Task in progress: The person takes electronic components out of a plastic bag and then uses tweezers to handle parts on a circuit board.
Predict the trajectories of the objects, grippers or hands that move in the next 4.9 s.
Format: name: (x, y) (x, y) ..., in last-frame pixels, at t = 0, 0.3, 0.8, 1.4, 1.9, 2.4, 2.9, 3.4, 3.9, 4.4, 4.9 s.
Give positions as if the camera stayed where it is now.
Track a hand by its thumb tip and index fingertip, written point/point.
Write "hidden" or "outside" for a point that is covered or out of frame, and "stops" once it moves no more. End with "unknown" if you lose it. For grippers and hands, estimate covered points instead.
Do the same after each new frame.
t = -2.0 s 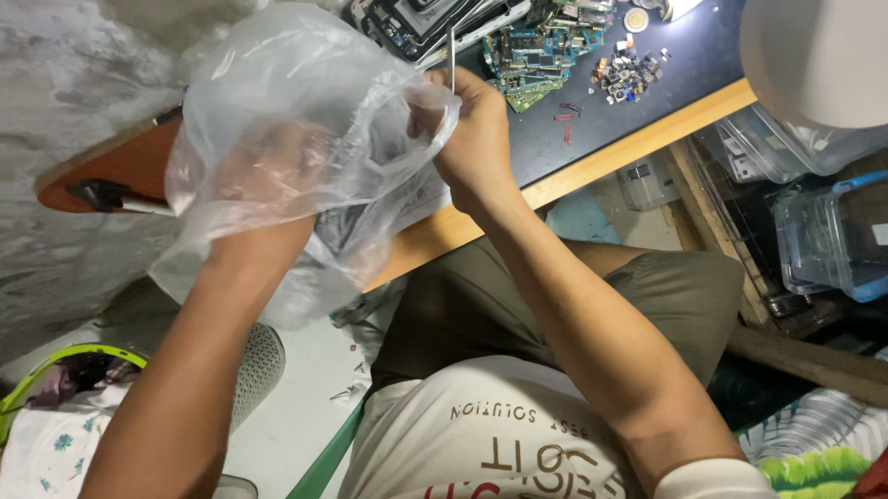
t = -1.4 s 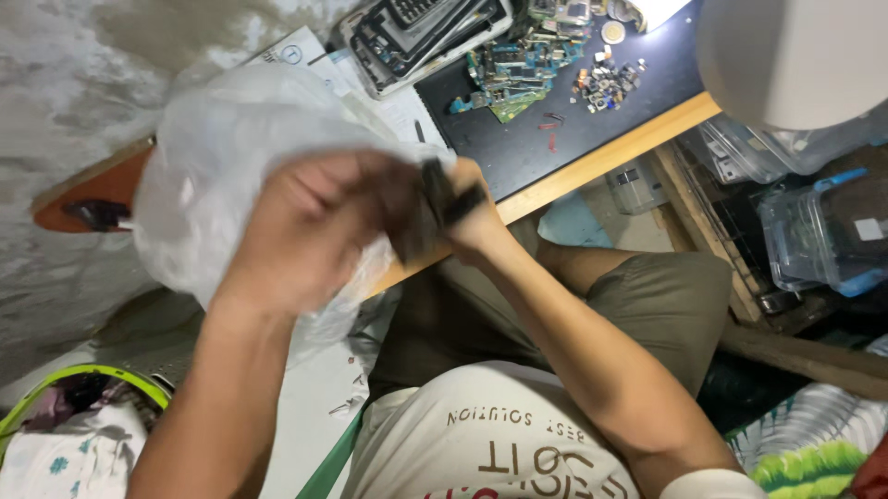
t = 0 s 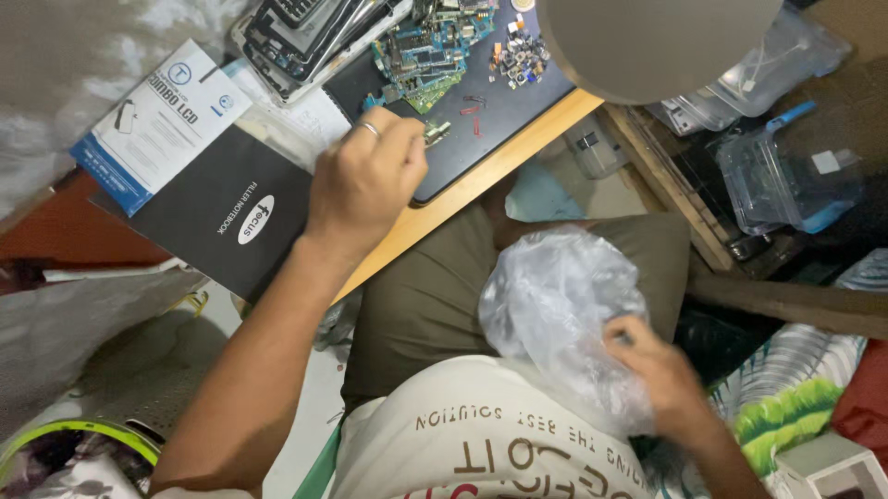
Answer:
translucent plastic bag: (566, 316) (573, 317) (606, 317) (614, 332) (597, 290) (564, 257) (565, 308) (596, 261) (671, 248) (839, 174) (739, 171)
small green circuit board: (433, 133) (452, 144) (446, 152) (454, 161) stops
metal tweezers: hidden hidden hidden hidden hidden hidden (588, 232) (586, 214) (654, 215) (657, 210) (714, 311)
left hand: (418, 139)/(415, 134) (440, 170)/(444, 152) (433, 183)/(438, 163) (583, 411)/(608, 312) (562, 288)/(585, 288) (516, 234)/(549, 247) (548, 298)/(565, 290) (577, 274)/(583, 259) (622, 268)/(626, 239) (629, 262)/(631, 241) (666, 326)/(675, 312)
right hand: (614, 373)/(591, 339) (599, 366)/(610, 343) (634, 365)/(640, 317) (616, 364)/(625, 337) (580, 330)/(580, 285) (538, 325)/(538, 281) (589, 252)/(576, 241) (556, 319)/(570, 264) (628, 284)/(651, 259) (842, 214)/(869, 193) (688, 315)/(685, 295)

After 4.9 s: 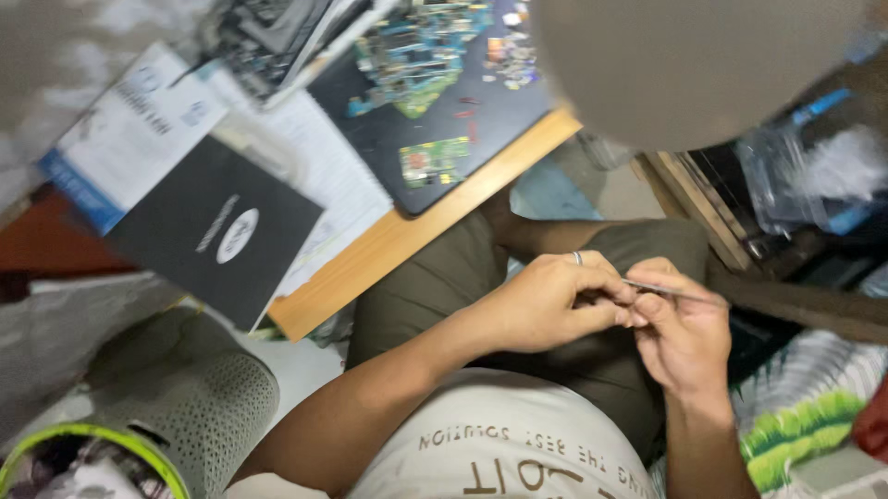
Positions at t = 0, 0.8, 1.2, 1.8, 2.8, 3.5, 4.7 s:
small green circuit board: (434, 162) (376, 200) (359, 197) (355, 192) (365, 190) (372, 194) (365, 186)
metal tweezers: (666, 290) (405, 207) (390, 214) (412, 200) (461, 48) (388, 159) (466, 158)
left hand: (619, 317)/(627, 300) (362, 233)/(347, 218) (341, 225)/(332, 217) (353, 227)/(346, 219) (359, 218)/(334, 194) (343, 215)/(320, 172) (349, 210)/(313, 172)
right hand: (644, 296)/(638, 275) (402, 214)/(394, 199) (382, 217)/(375, 204) (381, 223)/(378, 213) (435, 71)/(437, 71) (385, 182)/(379, 174) (449, 166)/(445, 155)

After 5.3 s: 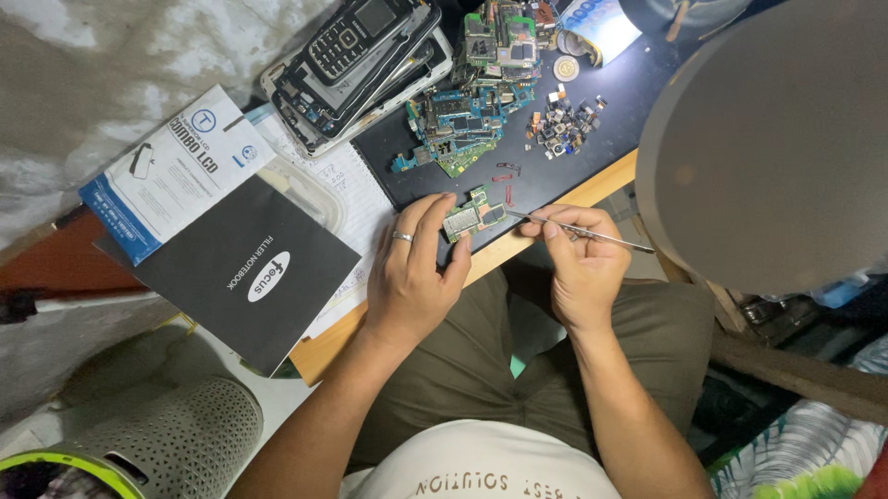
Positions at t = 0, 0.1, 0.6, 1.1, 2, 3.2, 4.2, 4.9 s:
small green circuit board: (473, 216) (474, 216) (474, 216) (474, 216) (474, 217) (475, 226) (483, 232) (482, 230)
metal tweezers: (580, 230) (581, 230) (579, 231) (579, 231) hidden (575, 238) (566, 259) (564, 259)
left hand: (462, 236)/(446, 196) (463, 236)/(448, 196) (463, 237)/(448, 197) (464, 237)/(449, 197) (467, 240)/(450, 200) (492, 259)/(454, 245) (499, 267)/(458, 252) (499, 267)/(460, 251)

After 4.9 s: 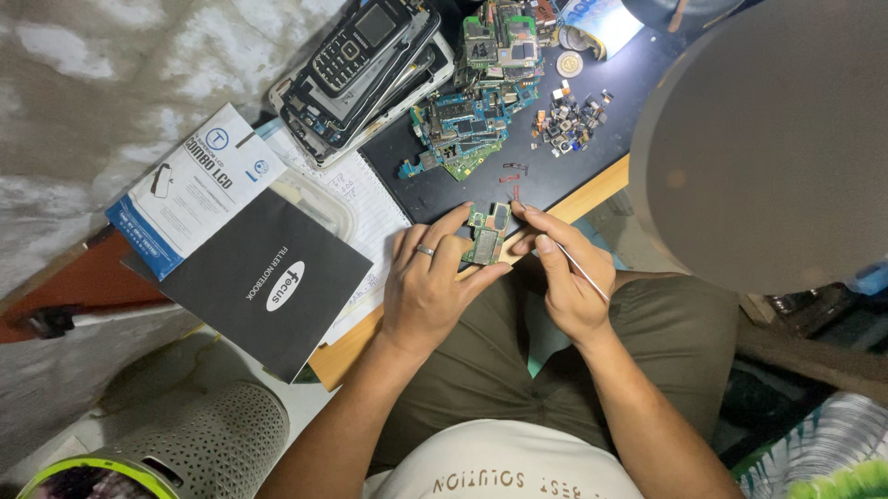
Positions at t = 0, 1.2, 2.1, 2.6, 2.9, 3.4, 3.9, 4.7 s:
small green circuit board: (486, 233) (471, 221) (470, 221) (466, 221) (470, 218) (478, 222) (464, 206) (467, 205)
metal tweezers: (569, 258) (564, 253) (577, 227) (567, 237) (572, 236) (571, 245) (582, 242) (578, 241)
left hand: (504, 268)/(464, 254) (465, 243)/(445, 206) (459, 239)/(445, 204) (459, 239)/(446, 206) (460, 240)/(449, 210) (470, 249)/(457, 234) (434, 205)/(439, 202) (451, 218)/(444, 195)
right hand: (541, 239)/(530, 212) (539, 235)/(527, 209) (559, 219)/(538, 210) (542, 229)/(526, 219) (552, 228)/(534, 217) (548, 240)/(544, 227) (560, 235)/(553, 222) (556, 234)/(550, 224)

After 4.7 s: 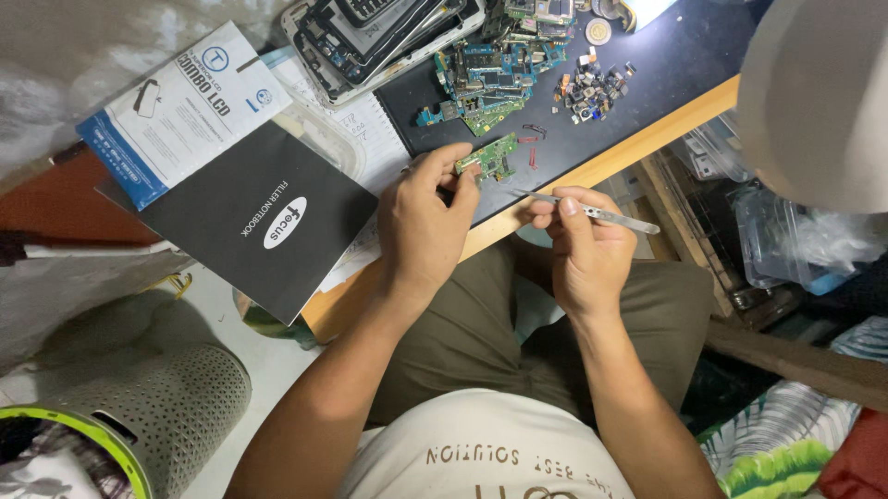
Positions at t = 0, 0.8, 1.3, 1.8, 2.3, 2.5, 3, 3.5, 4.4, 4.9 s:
small green circuit board: (487, 159) (495, 183) (494, 179) (497, 181) (498, 180) (498, 180) (498, 178) (497, 179) (491, 171) (490, 172)
metal tweezers: (590, 211) (585, 215) (579, 221) (578, 220) (578, 220) (578, 220) (579, 216) (579, 215) (584, 226) (577, 238)
left hand: (469, 172)/(463, 147) (471, 210)/(473, 184) (482, 214)/(484, 197) (490, 217)/(485, 199) unknown
right hand: (569, 202)/(563, 191) (547, 202)/(548, 200) (541, 206)/(543, 203) (539, 210)/(539, 205) (539, 210)/(539, 205) (539, 210)/(539, 205) (539, 206)/(537, 205) (542, 205)/(539, 204) (538, 202)/(540, 193) (529, 203)/(533, 194)

